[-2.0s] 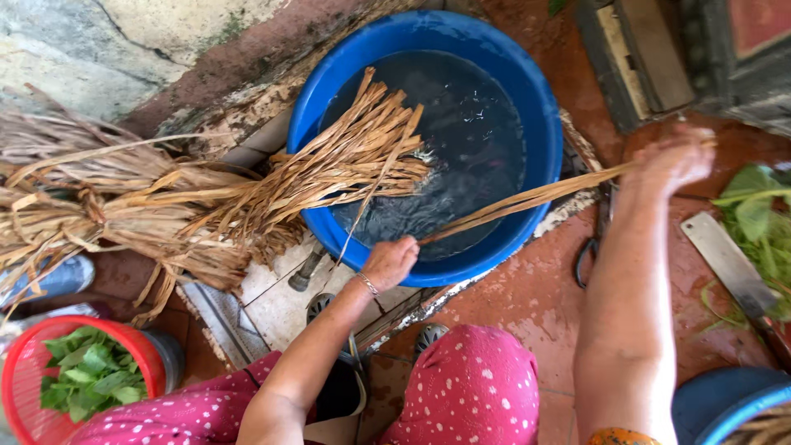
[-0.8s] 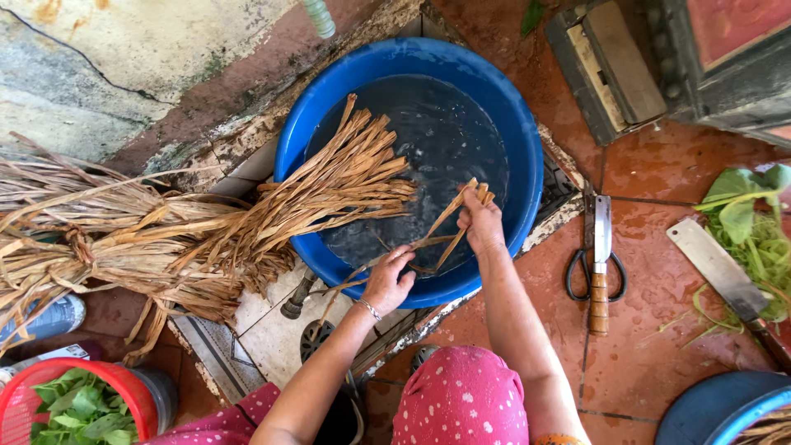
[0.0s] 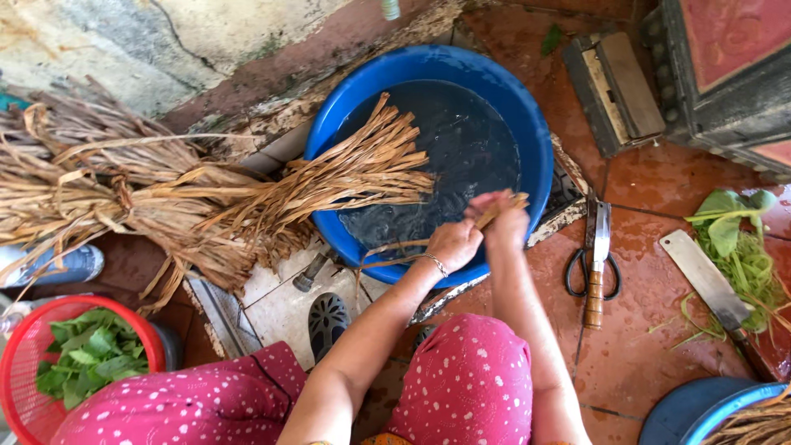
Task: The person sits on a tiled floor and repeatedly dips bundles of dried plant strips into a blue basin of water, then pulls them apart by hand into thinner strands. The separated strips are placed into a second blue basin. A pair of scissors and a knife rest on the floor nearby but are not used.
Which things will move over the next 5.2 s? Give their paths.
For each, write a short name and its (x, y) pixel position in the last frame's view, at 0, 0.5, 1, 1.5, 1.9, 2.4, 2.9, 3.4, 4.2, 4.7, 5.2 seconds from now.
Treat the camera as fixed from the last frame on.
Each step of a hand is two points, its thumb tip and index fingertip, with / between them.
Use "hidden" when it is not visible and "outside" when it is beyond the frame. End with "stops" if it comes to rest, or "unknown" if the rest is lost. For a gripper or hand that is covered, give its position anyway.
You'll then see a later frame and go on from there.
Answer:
small bunch of dried plant strips: (484, 218) (514, 202) (539, 189) (452, 221) (456, 209) (482, 202) (513, 209) (524, 202) (485, 206) (461, 213) (437, 232)
left hand: (475, 230)/(470, 235) (450, 261)/(447, 263) (388, 243)/(393, 241) (387, 223)/(388, 208) (434, 212)/(439, 210) (464, 205)/(469, 198) (477, 240)/(473, 241) (448, 256)/(443, 255) (402, 241)/(402, 215) (378, 210)/(370, 199) (406, 225)/(407, 221)
right hand: (507, 192)/(495, 195) (606, 158)/(598, 157) (649, 140)/(634, 140) (449, 209)/(445, 206) (464, 193)/(461, 190) (473, 189)/(470, 190) (572, 170)/(562, 171) (596, 165)/(596, 162) (543, 168)/(527, 166) (462, 202)/(460, 201) (434, 206)/(425, 210)

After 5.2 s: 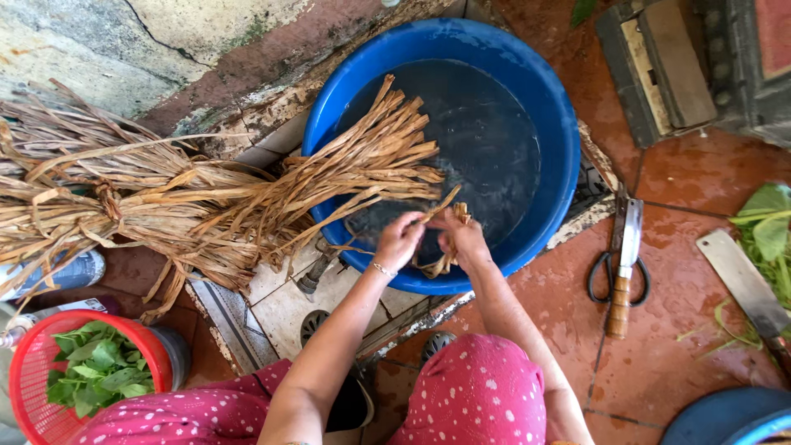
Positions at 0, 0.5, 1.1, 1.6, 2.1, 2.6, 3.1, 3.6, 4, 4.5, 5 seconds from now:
small bunch of dried plant strips: (452, 235) (485, 223) (508, 213) (547, 193) (554, 181) (467, 218) (477, 209) (496, 209) (505, 217) (551, 199) (501, 198)
left hand: (419, 227)/(421, 222) (463, 231)/(460, 227) (498, 244)/(491, 244) (467, 274)/(460, 275) (409, 241)/(410, 240) (407, 250)/(397, 251) (425, 214)/(427, 203) (482, 215)/(484, 218) (491, 241)/(483, 238) (439, 263)/(435, 262) (382, 244)/(390, 223)
right hand: (449, 209)/(439, 212) (479, 207)/(475, 204) (565, 166)/(551, 171) (637, 143)/(625, 147) (676, 121)/(666, 123) (432, 232)/(432, 233) (463, 204)/(467, 203) (489, 203)/(482, 201) (550, 178)/(544, 181) (654, 153)/(644, 154) (594, 139)/(581, 146)

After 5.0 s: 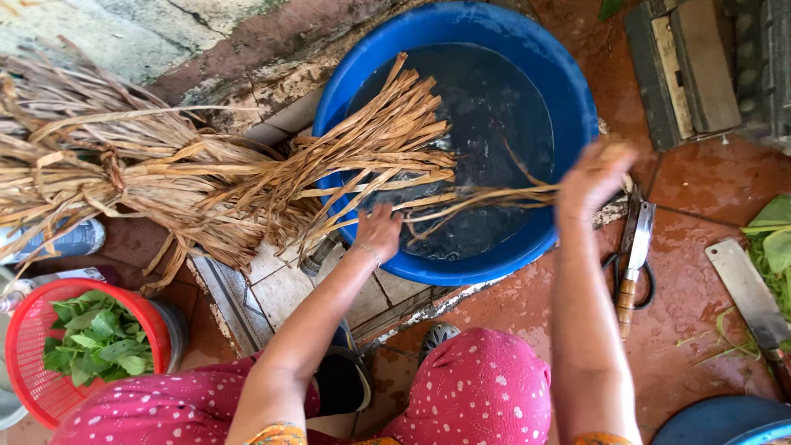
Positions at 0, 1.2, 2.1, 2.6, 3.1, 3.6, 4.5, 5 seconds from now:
small bunch of dried plant strips: (513, 197) (489, 214) (545, 198) (564, 199) (586, 183) (481, 198) (491, 221) (492, 215)
left hand: (389, 232)/(399, 212) (476, 206)/(479, 202) (494, 246)/(491, 249) (467, 272)/(464, 275) (416, 235)/(415, 239) (405, 247)/(402, 241) (444, 230)/(443, 217) (479, 219)/(476, 208)
right hand: (614, 145)/(600, 151) (484, 201)/(475, 194) (622, 159)/(603, 156) (677, 156)/(658, 153) (740, 150)/(721, 143) (452, 197)/(456, 204) (502, 193)/(489, 187) (485, 204)/(488, 200)

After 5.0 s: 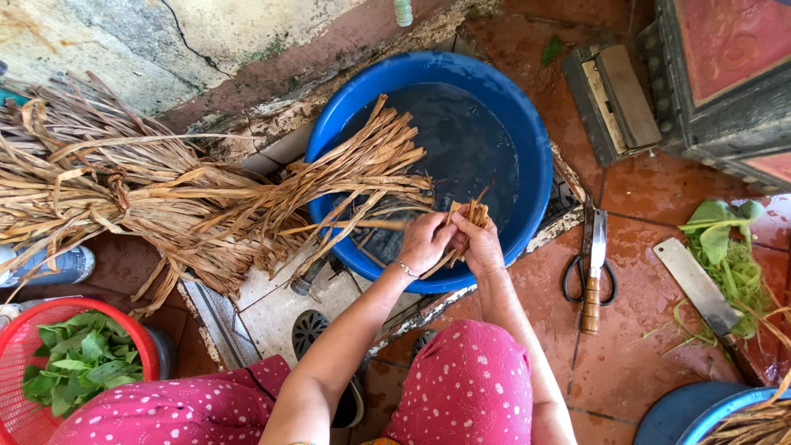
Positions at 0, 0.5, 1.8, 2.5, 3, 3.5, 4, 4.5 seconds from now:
small bunch of dried plant strips: (465, 222) (472, 215) (499, 201) (465, 210) (459, 221) (471, 233) (490, 232) (492, 234)
left hand: (453, 227)/(449, 219) (458, 223)/(457, 223) (445, 264)/(443, 262) (408, 251)/(401, 255) (384, 209)/(384, 196) (446, 228)/(446, 224) (476, 219)/(481, 224) (474, 219)/(481, 227)
right hand: (458, 212)/(460, 209) (463, 207)/(458, 211) (588, 144)/(582, 149) (508, 173)/(507, 177) (430, 223)/(431, 226) (471, 203)/(467, 201) (494, 213)/(484, 208) (491, 217)/(479, 212)

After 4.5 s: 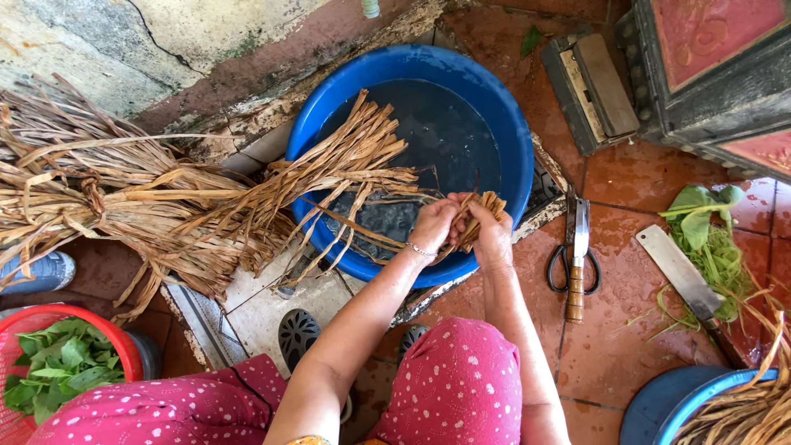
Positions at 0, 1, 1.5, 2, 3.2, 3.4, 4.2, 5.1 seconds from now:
small bunch of dried plant strips: (475, 220) (509, 205) (539, 192) (444, 215) (439, 219) (442, 215) (465, 203) (485, 197)
left hand: (456, 206)/(464, 213) (464, 249)/(458, 254) (393, 259)/(388, 260) (362, 215)/(355, 197) (405, 231)/(409, 236) (424, 218)/(426, 220) (455, 217)/(452, 220) (448, 253)/(443, 261)
right hand: (472, 203)/(460, 199) (583, 174)/(577, 169) (650, 149)/(640, 153) (422, 207)/(420, 204) (442, 195)/(437, 192) (437, 200)/(435, 195) (472, 182)/(465, 184) (536, 152)/(526, 156)

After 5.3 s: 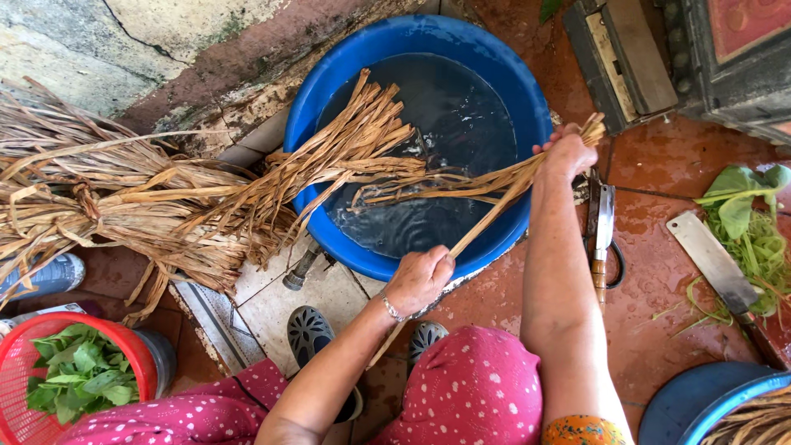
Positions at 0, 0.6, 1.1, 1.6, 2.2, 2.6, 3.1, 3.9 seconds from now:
small bunch of dried plant strips: (509, 180) (523, 164) (476, 190) (464, 189) (465, 188) (463, 199) (461, 209) (487, 202)
left hand: (451, 258)/(446, 265) (408, 273)/(411, 277) (374, 213)/(369, 216) (381, 227)/(372, 229) (381, 163)/(381, 162) (425, 209)/(423, 201) (447, 196)/(446, 194) (450, 245)/(442, 245)
right hand: (573, 124)/(560, 128) (606, 111)/(596, 115) (525, 138)/(519, 142) (467, 176)/(470, 169) (451, 177)/(456, 182) (464, 168)/(463, 167) (454, 190)/(457, 178) (547, 149)/(539, 151)

